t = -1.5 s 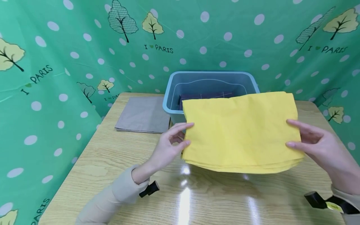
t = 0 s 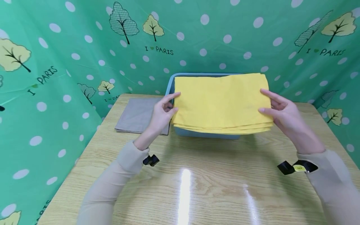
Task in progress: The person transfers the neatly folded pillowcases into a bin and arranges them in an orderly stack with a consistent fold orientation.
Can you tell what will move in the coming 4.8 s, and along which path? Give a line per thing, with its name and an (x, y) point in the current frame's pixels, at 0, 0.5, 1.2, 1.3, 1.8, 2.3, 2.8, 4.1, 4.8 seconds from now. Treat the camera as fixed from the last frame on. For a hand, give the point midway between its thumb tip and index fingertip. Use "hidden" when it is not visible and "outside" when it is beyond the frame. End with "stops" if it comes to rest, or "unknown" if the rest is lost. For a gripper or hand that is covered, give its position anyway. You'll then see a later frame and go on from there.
folded yellow pillowcase: (221, 104) (218, 98) (214, 93) (213, 93) (213, 91) (213, 93) (210, 103) stops
left hand: (177, 100) (175, 92) (174, 85) (174, 85) (175, 84) (176, 86) (174, 89) (159, 99) (145, 108)
right hand: (260, 99) (254, 90) (246, 84) (246, 83) (245, 83) (243, 86) (245, 87) (220, 110) (201, 125)

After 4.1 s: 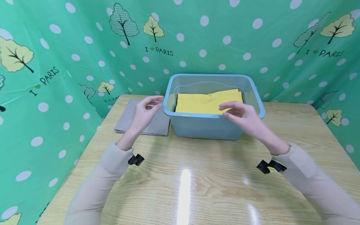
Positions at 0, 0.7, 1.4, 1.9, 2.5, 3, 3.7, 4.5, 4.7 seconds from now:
folded gray pillowcase: (148, 122) (148, 122) (148, 122) (148, 122) (148, 122) (148, 122) (145, 115) stops
left hand: (159, 100) (146, 108) (137, 114) (130, 116) (125, 118) (122, 117) (116, 117) stops
right hand: (220, 111) (202, 126) (187, 131) (178, 133) (168, 136) (162, 131) (162, 125) (161, 121) (161, 122)

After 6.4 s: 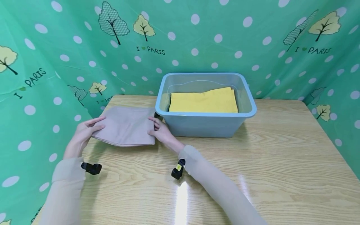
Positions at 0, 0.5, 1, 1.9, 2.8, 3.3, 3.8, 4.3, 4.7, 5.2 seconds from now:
folded gray pillowcase: (127, 126) (121, 124) (116, 121) (119, 112) (142, 104) (155, 100) (168, 97) (180, 92) (186, 90) (193, 88)
left hand: (100, 121) (89, 121) (84, 117) (84, 110) (109, 99) (123, 95) (137, 90) (148, 87) (154, 86) (160, 86)
right hand: (145, 124) (139, 121) (136, 118) (142, 109) (165, 99) (178, 96) (192, 93) (205, 88) (211, 86) (219, 84)

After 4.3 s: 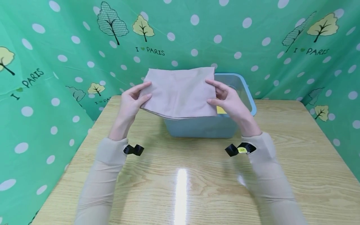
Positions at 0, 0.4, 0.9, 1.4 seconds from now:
folded gray pillowcase: (180, 93) (186, 91) (194, 89) hidden
left hand: (148, 88) (154, 87) (160, 87) unknown
right hand: (205, 89) (212, 87) (219, 85) unknown

